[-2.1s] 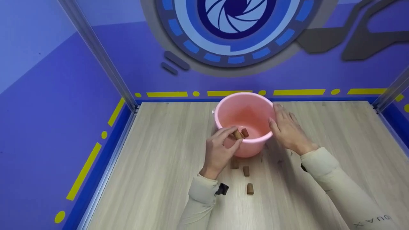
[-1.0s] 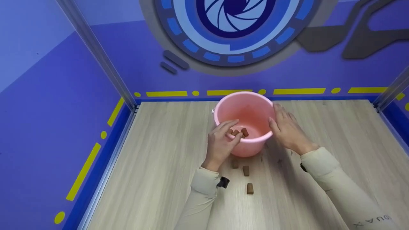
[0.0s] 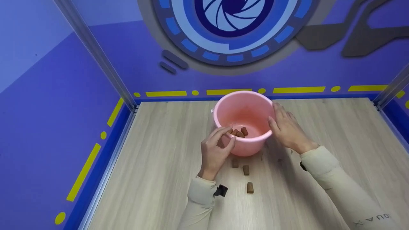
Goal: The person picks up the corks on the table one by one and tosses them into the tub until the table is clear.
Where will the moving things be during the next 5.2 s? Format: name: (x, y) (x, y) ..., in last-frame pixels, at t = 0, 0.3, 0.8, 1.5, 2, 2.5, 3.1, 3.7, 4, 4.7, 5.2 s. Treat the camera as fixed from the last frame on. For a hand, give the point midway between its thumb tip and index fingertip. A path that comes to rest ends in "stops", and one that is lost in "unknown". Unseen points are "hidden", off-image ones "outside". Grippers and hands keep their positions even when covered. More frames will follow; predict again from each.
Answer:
left hand: (236, 134) (234, 141) (229, 149) (232, 159) (237, 162) stops

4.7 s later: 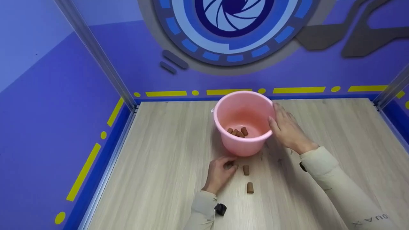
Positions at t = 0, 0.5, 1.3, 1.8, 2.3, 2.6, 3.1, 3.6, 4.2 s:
brown cork: (235, 164) (234, 163) (229, 154) (227, 148) (228, 143) (232, 137) (238, 132) (238, 131) hidden
left hand: (239, 164) (237, 165) (233, 155) (230, 149) (232, 144) (236, 139) (242, 133) stops

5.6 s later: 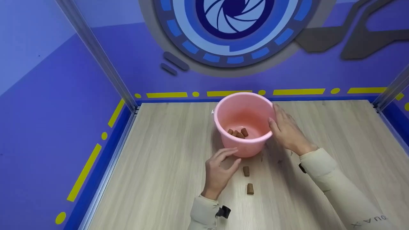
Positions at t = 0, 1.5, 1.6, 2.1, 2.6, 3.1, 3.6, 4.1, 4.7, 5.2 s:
brown cork: (246, 171) (246, 171) (246, 171) (246, 172) (247, 173) (247, 172) (246, 173) (243, 171) (241, 168) (235, 160)
left hand: (242, 157) (251, 174) (251, 174) (250, 174) (250, 175) (251, 173) (250, 175) (246, 173) (245, 169) (239, 161)

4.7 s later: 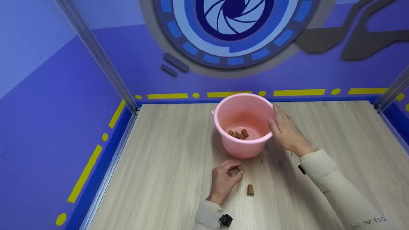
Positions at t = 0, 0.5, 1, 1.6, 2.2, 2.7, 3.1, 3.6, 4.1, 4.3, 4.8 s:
brown cork: (241, 169) (235, 161) (234, 153) (236, 146) (240, 137) (241, 134) (241, 132) (241, 132) (252, 135) (256, 136) (256, 136)
left hand: (245, 170) (239, 162) (238, 155) (240, 146) (244, 137) (244, 134) (245, 133) (245, 133) stops

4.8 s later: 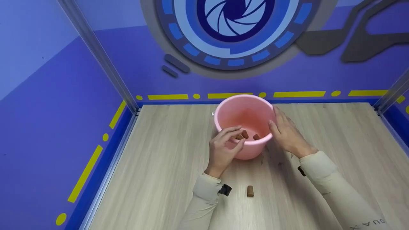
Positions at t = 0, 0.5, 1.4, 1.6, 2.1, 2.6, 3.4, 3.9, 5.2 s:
left hand: (245, 137) (243, 139) (242, 158) (248, 167) (253, 182) (255, 187) (255, 191) (255, 192) (253, 189)

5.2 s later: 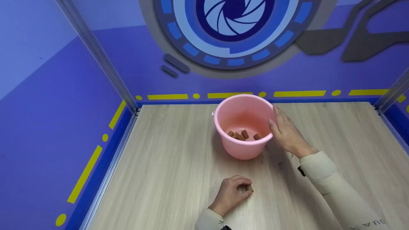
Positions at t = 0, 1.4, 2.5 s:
brown cork: (249, 188) (246, 155) (245, 131)
left hand: (254, 189) (250, 157) (249, 131)

